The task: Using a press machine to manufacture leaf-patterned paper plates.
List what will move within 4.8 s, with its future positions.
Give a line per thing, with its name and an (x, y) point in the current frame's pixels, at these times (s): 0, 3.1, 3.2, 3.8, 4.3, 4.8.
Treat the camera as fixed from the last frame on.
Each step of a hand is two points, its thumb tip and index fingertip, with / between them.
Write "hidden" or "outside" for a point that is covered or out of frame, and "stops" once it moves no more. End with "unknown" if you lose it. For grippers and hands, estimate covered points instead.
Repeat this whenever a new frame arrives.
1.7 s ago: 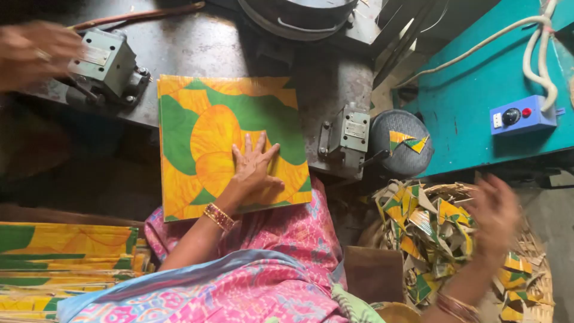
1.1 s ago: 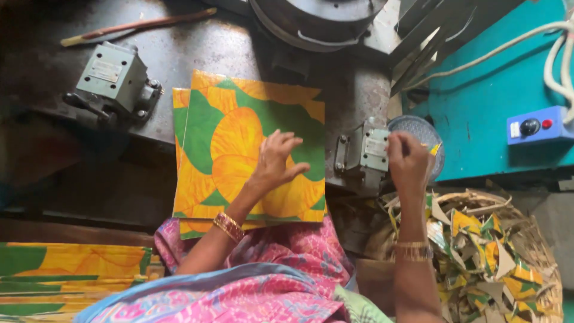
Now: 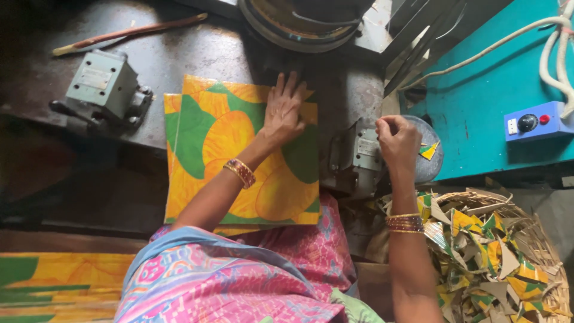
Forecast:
leaf-patterned paper plate sheet: (250, 151) (250, 151) (250, 151) (252, 153) (281, 114) (299, 3)
leaf-patterned paper plate sheet: (172, 148) (172, 148) (172, 148) (214, 223) (235, 137) (235, 137)
black-handled press control lever: (395, 145) hidden hidden (396, 161) stops
right hand: (380, 120)/(381, 120) outside outside (322, 198)/(334, 188) (364, 181)/(366, 177) (347, 49)/(349, 49)

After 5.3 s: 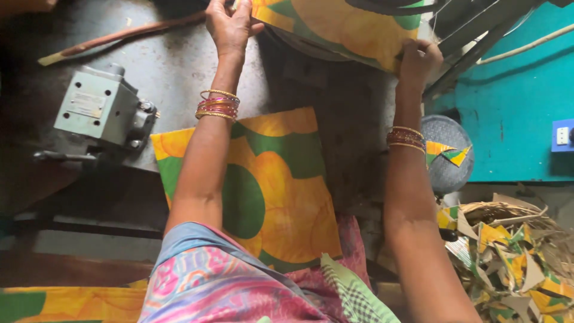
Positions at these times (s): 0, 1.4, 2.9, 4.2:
leaf-patterned paper plate sheet: (341, 22) (340, 49) stops
black-handled press control lever: (446, 235) hidden (469, 252) (491, 272)
left hand: outside (252, 165)/(246, 159) (317, 223)/(312, 221) (305, 227)/(299, 221)
right hand: (409, 41)/(410, 44) (458, 219)/(454, 208) (464, 239)/(450, 237) (475, 244)/(456, 243)

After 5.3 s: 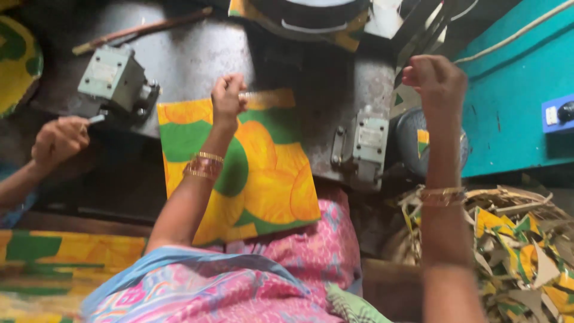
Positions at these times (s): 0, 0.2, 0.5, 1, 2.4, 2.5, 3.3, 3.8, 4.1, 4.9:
leaf-patterned paper plate sheet: (300, 25) (300, 25) (323, 30) hidden hidden hidden hidden hidden hidden hidden
black-handled press control lever: hidden hidden (402, 178) (402, 178) (392, 154) (392, 159) (407, 149) (409, 218) (406, 220) (421, 161)
triangular paper offcut: hidden hidden hidden (259, 73) (246, 136) stops
long curved paper offcut: hidden hidden hidden (347, 86) (306, 188) stops
left hand: (239, 76)/(240, 79) (234, 28)/(236, 35) (254, 6)/(256, 18) (257, 81)/(257, 96) (295, 166)/(287, 150) (299, 162)/(291, 146) (314, 150)/(305, 133) (305, 154)/(296, 140) (309, 157)/(299, 141) (308, 162)/(297, 147)
right hand: (419, 58)/(412, 61) (395, 48)/(391, 55) (391, 46)/(394, 57) (367, 85)/(368, 96) (382, 129)/(388, 128) (381, 126)/(386, 125) (388, 120)/(391, 117) (392, 202)/(385, 195) (391, 202)/(383, 194) (419, 131)/(412, 125)

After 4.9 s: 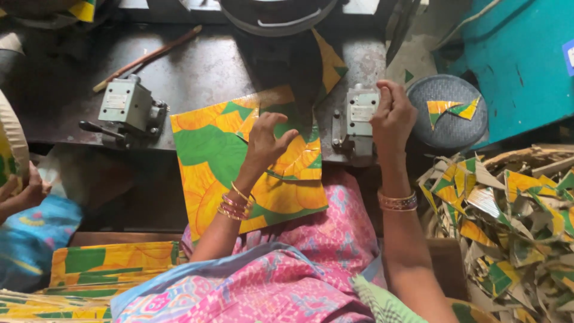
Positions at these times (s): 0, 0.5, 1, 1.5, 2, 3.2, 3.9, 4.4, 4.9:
leaf-patterned paper plate sheet: hidden hidden hidden (289, 9) (283, 120) outside outside stops
leaf-patterned paper plate sheet: (247, 161) (247, 161) (247, 161) (247, 161) (247, 161) (236, 154) (189, 163) (185, 148) (208, 138)
black-handled press control lever: (390, 112) (398, 101) (400, 96) (401, 102) (403, 127) hidden (345, 161) stops
long curved paper offcut: (306, 163) (306, 163) (306, 163) (306, 163) (306, 163) (306, 163) (306, 163) (320, 143) hidden
left hand: (295, 133)/(284, 121) (302, 131)/(290, 119) (317, 93)/(301, 64) (307, 48)/(301, 22) (254, 169)/(256, 157) (192, 174)/(168, 165) (136, 189)/(110, 174) (142, 193)/(120, 179) (152, 178)/(137, 166)
right hand: (386, 86)/(380, 83) (394, 78)/(387, 75) (394, 77)/(387, 75) (387, 87)/(383, 86) (397, 113)/(398, 109) outside (415, 279)/(436, 258) (336, 156)/(333, 148) unknown

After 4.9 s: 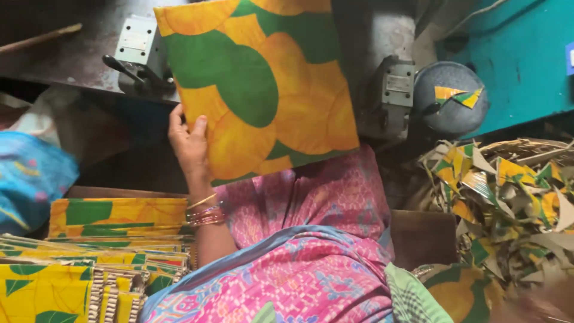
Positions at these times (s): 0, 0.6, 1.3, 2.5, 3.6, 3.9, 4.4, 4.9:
leaf-patterned paper plate sheet: (258, 85) (333, 116) (284, 3) outside outside outside stops
black-handled press control lever: (430, 109) (430, 109) (430, 109) (430, 109) (430, 109) (426, 104) (418, 97) (423, 98)
left hand: (203, 120)/(189, 104) (171, 177)/(226, 153) (256, 55)/(256, 44) outside outside outside (322, 146)/(318, 143) (331, 155)/(327, 152)

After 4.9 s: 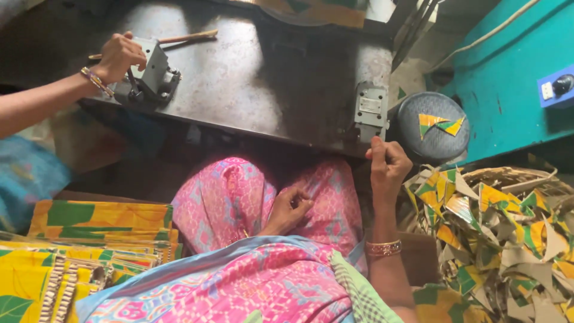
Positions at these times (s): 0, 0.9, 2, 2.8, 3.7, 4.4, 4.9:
black-handled press control lever: (386, 158) (384, 159) (382, 163) (404, 125) (334, 104) stops
yellow-green paper trimming: hidden hidden (336, 23) (336, 23) (353, 43) (270, 181) hidden
left hand: (311, 202)/(306, 200) (305, 201)/(302, 201) (300, 203)/(297, 204) (294, 188)/(292, 190) outside/(242, 6) (265, 190)/(271, 191) (275, 195)/(279, 187)
right hand: (374, 139)/(370, 155) (375, 142)/(370, 154) (373, 146)/(369, 161) (395, 107)/(397, 107) (368, 47)/(366, 55) (292, 185)/(290, 180) (401, 177)/(432, 149)

